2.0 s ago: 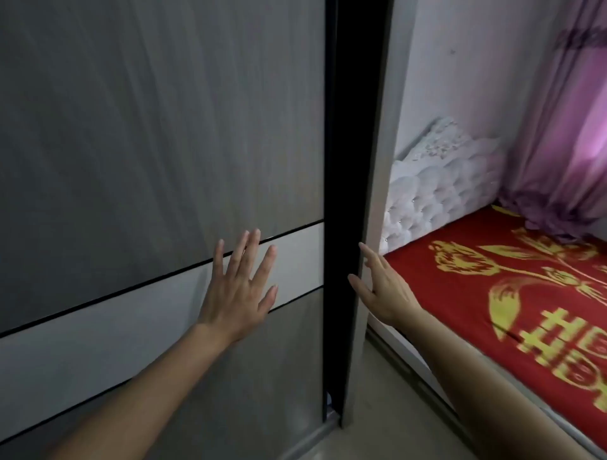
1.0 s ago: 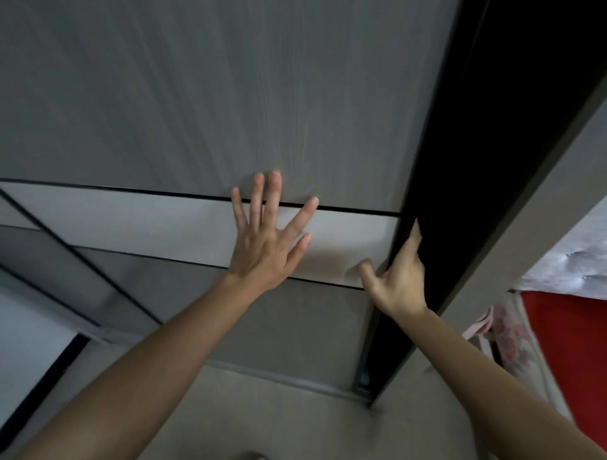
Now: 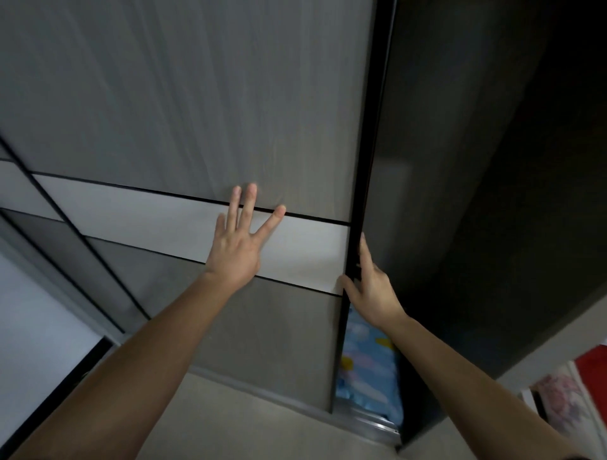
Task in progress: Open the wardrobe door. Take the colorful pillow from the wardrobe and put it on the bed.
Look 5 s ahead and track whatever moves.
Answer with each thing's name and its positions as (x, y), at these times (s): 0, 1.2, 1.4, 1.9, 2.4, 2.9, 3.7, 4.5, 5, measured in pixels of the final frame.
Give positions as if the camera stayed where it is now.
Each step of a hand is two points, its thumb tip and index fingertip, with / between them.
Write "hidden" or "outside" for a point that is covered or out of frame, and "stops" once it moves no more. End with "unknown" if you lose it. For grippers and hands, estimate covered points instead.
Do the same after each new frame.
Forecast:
gray sliding wardrobe door with white stripe: (190, 204) (106, 194) (214, 319) stops
colorful patterned pillow: (365, 365) (365, 365) (365, 365) (365, 365) (365, 365) (365, 365) (332, 313) (343, 356) (386, 434)
left hand: (243, 245)/(278, 202) (182, 238)/(183, 202) (248, 239)/(253, 210) (329, 298)/(334, 275) (320, 329)/(321, 309) (310, 376)/(313, 344) (308, 327)/(310, 324) (325, 347)/(327, 348) (359, 405)/(365, 403)
right hand: (343, 278)/(365, 232) (240, 271)/(248, 244) (304, 276)/(315, 250) (391, 326)/(405, 305) (357, 338)/(365, 323) (332, 385)/(342, 358) (346, 341)/(344, 328) (346, 399)/(357, 383) outside/(400, 449)

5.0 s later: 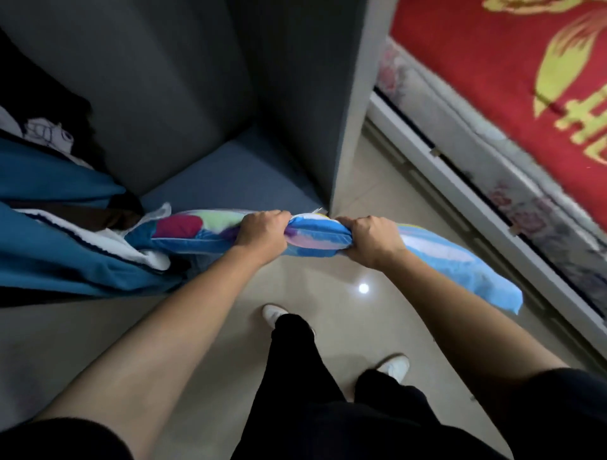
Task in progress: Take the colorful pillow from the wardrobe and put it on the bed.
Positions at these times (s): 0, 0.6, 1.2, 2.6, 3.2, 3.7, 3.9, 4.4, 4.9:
colorful patterned pillow: (321, 237) outside outside outside (530, 23) (529, 32) (541, 16) outside outside
left hand: (282, 231)/(285, 223) outside outside outside (520, 26)/(508, 32) outside outside outside outside
right hand: (339, 247)/(336, 223) outside outside outside (558, 52)/(574, 45) (533, 31)/(579, 47) (542, 25)/(583, 28) outside outside

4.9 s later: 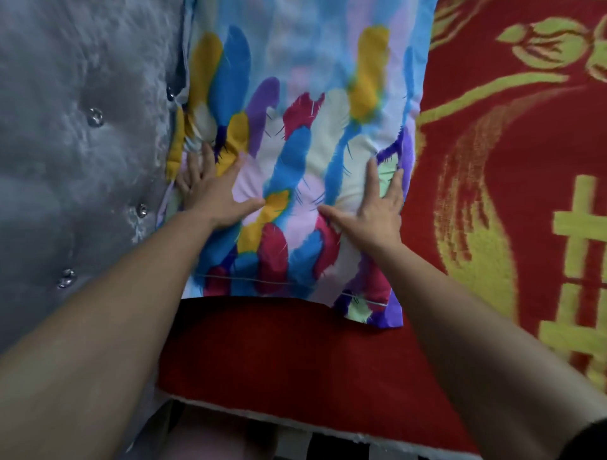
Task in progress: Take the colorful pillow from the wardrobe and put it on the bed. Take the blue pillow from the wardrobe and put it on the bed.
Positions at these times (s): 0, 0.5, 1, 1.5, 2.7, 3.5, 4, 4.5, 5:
colorful patterned pillow: (303, 119) (315, 125) (313, 131) (312, 138) outside stops
left hand: (264, 202)/(242, 151) (280, 207)/(255, 158) (276, 215)/(237, 181) (273, 231)/(239, 204) unknown
right hand: (321, 207)/(374, 159) (339, 209)/(394, 171) (335, 212)/(336, 179) (346, 261)/(367, 222) unknown

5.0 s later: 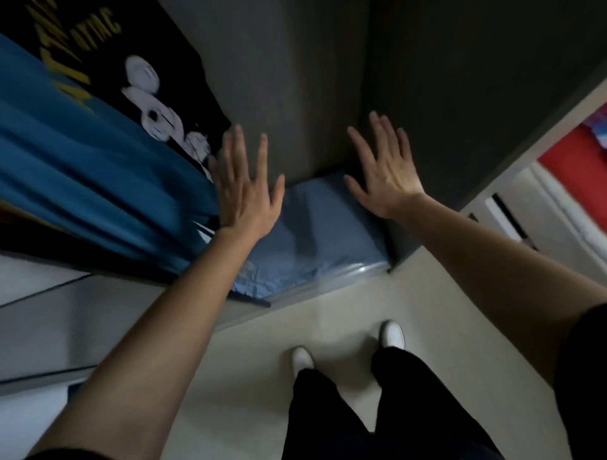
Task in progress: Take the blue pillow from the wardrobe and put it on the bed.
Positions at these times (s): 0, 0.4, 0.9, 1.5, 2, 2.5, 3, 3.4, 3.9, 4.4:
plain blue pillow: (303, 232) (303, 232) (303, 232) (297, 233) (300, 240) (307, 262) (332, 301) (377, 321) (567, 401) outside
left hand: (281, 175)/(260, 137) (293, 249)/(279, 228) (298, 272)/(293, 249) (289, 258)/(291, 251) (295, 265)/(284, 240) (289, 272)/(290, 250) (310, 292)/(319, 283) (356, 316)/(370, 302) (566, 445)/(596, 380) outside
right hand: (347, 177)/(354, 127) (330, 239)/(332, 212) (326, 268)/(323, 245) (325, 269)/(321, 243) (326, 245)/(312, 228) (328, 268)/(319, 249) (339, 333)/(353, 279) (382, 348)/(403, 319) outside outside

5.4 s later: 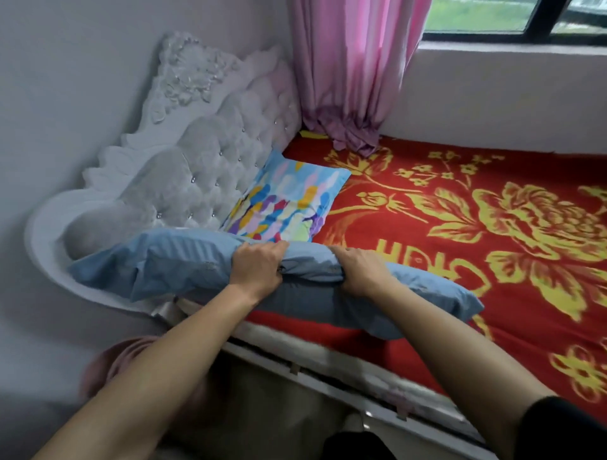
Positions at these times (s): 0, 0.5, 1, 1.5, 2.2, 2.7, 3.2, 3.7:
plain blue pillow: (294, 280) (287, 200) (264, 152) (297, 205) (305, 213) (298, 189) (282, 185) (279, 189)
left hand: (266, 276)/(278, 256) (254, 202)/(258, 180) (246, 159)/(244, 150) (301, 244)/(292, 221) (293, 195)/(283, 184) (272, 169)/(268, 175) (264, 196)/(256, 190) (259, 210)/(249, 204)
right hand: (342, 278)/(331, 247) (315, 183)/(305, 176) (289, 143)/(280, 135) (327, 234)/(329, 218) (310, 226)/(336, 235) (300, 198)/(327, 197) (289, 198)/(307, 197) (278, 218)/(292, 211)

